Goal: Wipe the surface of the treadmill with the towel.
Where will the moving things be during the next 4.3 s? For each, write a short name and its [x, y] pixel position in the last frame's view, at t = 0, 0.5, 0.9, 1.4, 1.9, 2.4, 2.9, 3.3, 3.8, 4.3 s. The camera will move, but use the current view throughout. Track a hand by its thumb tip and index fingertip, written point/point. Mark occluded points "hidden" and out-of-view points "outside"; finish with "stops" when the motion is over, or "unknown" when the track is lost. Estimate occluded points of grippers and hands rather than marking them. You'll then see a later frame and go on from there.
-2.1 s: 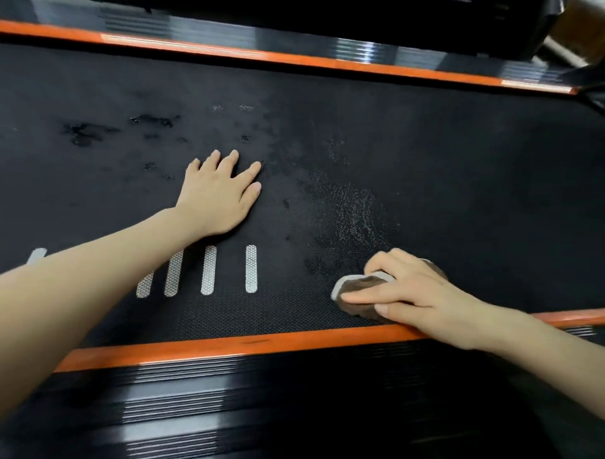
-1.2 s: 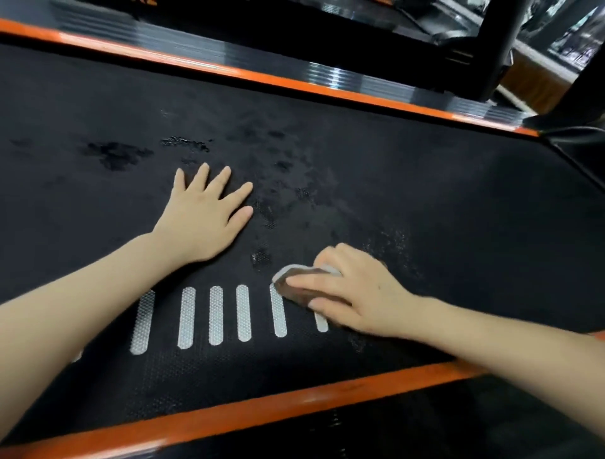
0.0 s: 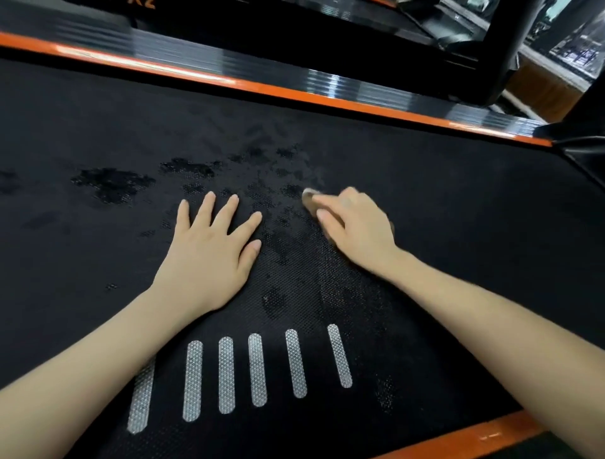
brown towel with white trim: [331, 215] [324, 158] [298, 211] [289, 177] [284, 147] [255, 118] [305, 128] [306, 230] [310, 273] [311, 271]
left hand: [258, 240]/[250, 218] [256, 183]/[242, 154] [260, 182]/[243, 157] [258, 181]/[243, 155] [258, 179]/[244, 155] [258, 180]/[245, 154] [259, 181]/[245, 155] [246, 177]/[244, 153] [244, 179]/[242, 155] [229, 270]/[217, 236]
right hand: [318, 207]/[310, 196] [315, 146]/[311, 141] [290, 217]/[280, 205] [280, 173]/[269, 166] [274, 139]/[265, 130] [231, 104]/[229, 101] [290, 115]/[289, 111] [300, 236]/[286, 224] [302, 277]/[285, 261] [305, 273]/[289, 257]

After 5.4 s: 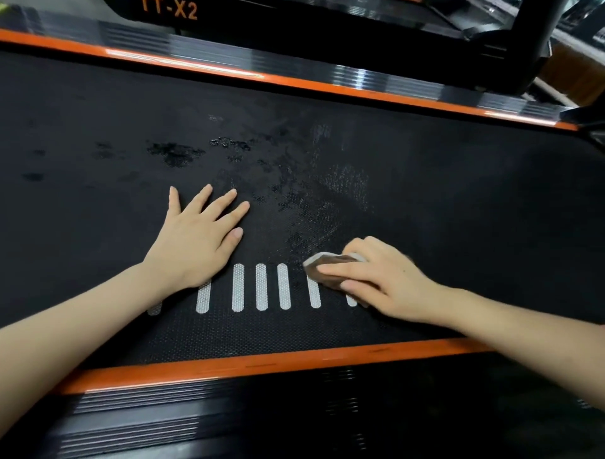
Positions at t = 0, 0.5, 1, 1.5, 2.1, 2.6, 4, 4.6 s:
brown towel with white trim: [338, 271] [340, 308] [297, 318] [309, 208] [307, 196] [284, 157] [283, 142] [290, 134]
left hand: [241, 228]/[243, 205] [241, 227]/[244, 204] [240, 226]/[244, 201] [243, 227]/[248, 201] [233, 179]/[230, 152] [224, 170]/[223, 149] [206, 143]/[197, 124] [203, 144]/[197, 133]
right hand: [337, 271]/[317, 261] [338, 311]/[312, 306] [296, 327]/[272, 324] [288, 201]/[284, 190] [292, 187]/[290, 177] [269, 152]/[265, 144] [266, 133]/[263, 128] [272, 120]/[276, 118]

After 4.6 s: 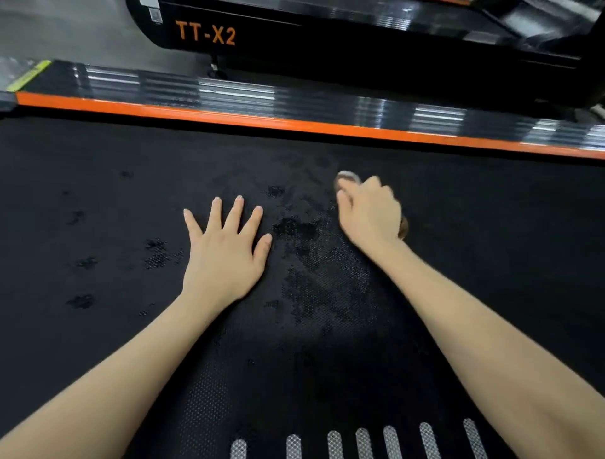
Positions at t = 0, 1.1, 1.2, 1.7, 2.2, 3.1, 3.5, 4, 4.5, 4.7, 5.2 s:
brown towel with white trim: [363, 203] [357, 182] [356, 183] [338, 198] [344, 198] [303, 152] [327, 161] [289, 275] [278, 273] [273, 381] [355, 392]
left hand: [269, 233]/[255, 208] [235, 206]/[226, 188] [190, 204]/[186, 186] [205, 233]/[197, 213] [209, 235]/[202, 218] [204, 236]/[201, 222] [210, 239]/[202, 224] [205, 235]/[201, 220] [204, 233]/[200, 213] [201, 228]/[197, 211] [368, 434]/[372, 342]
right hand: [343, 190]/[344, 183] [345, 172]/[344, 165] [345, 170]/[344, 164] [327, 190]/[318, 181] [332, 192]/[327, 182] [286, 144]/[287, 141] [302, 141]/[310, 142] [278, 283]/[268, 266] [261, 276]/[255, 260] [251, 405]/[234, 359] [407, 351]/[384, 308]

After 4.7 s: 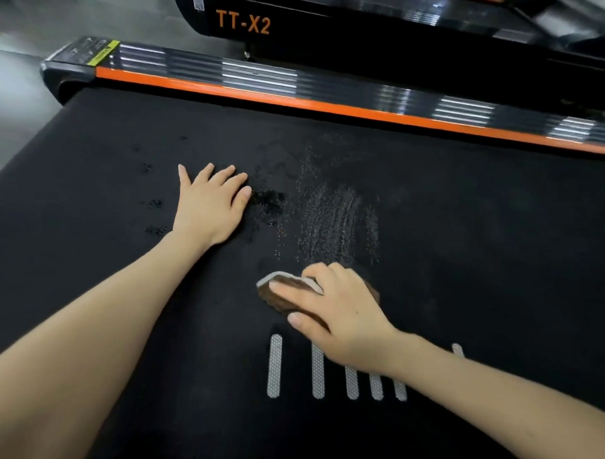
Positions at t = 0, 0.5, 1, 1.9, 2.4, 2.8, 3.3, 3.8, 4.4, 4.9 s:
brown towel with white trim: [304, 297] [368, 313] [346, 243] [366, 342] [310, 367] [325, 367] [342, 367] [298, 247] [317, 247] [287, 244]
left hand: [246, 185]/[241, 173] [376, 343]/[384, 278] [348, 247]/[356, 218] [391, 376]/[395, 354] [342, 399]/[351, 371] unknown
right hand: [288, 310]/[274, 281] [412, 291]/[395, 263] [430, 272]/[421, 246] [432, 279]/[423, 245] [439, 284]/[423, 249] [443, 288]/[425, 251] [414, 300]/[412, 257] [407, 303]/[404, 258] [399, 299]/[401, 267] [290, 276]/[273, 260]

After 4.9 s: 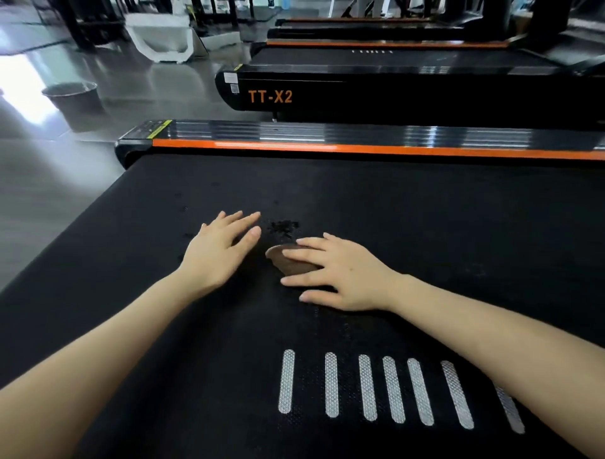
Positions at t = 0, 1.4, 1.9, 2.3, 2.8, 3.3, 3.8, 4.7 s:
brown towel with white trim: [298, 262] [305, 219] [319, 203] [319, 257] [294, 230] [306, 190] [298, 176] [305, 185]
left hand: [256, 227]/[260, 208] [243, 227]/[243, 211] [245, 206]/[247, 190] [243, 203]/[246, 193] [242, 204]/[246, 194] [243, 204]/[246, 196] [243, 203]/[248, 193] [242, 202]/[249, 190]
right hand: [301, 292]/[286, 279] [286, 219]/[293, 211] [303, 200]/[308, 189] [299, 266]/[307, 250] [263, 239]/[269, 229] [282, 189]/[284, 179] [264, 163]/[273, 166] [277, 187]/[284, 176]

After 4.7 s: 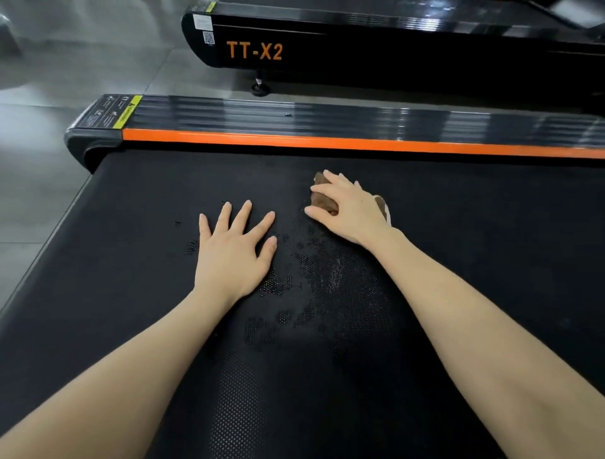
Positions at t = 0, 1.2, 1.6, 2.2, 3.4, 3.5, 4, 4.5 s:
brown towel with white trim: [342, 201] [362, 399] [362, 397] outside [335, 319] [324, 299] [311, 387] [339, 268]
left hand: [274, 236]/[272, 210] [271, 236]/[267, 211] [278, 353]/[271, 314] [249, 398]/[248, 348] [246, 418]/[248, 348] [243, 432]/[248, 345] [185, 347]/[180, 301] [204, 302]/[203, 260]
right hand: [308, 205]/[311, 186] [320, 418]/[312, 379] [323, 411]/[315, 375] outside [297, 302]/[293, 278] [286, 277]/[283, 262] [267, 407]/[248, 362] [314, 251]/[314, 228]

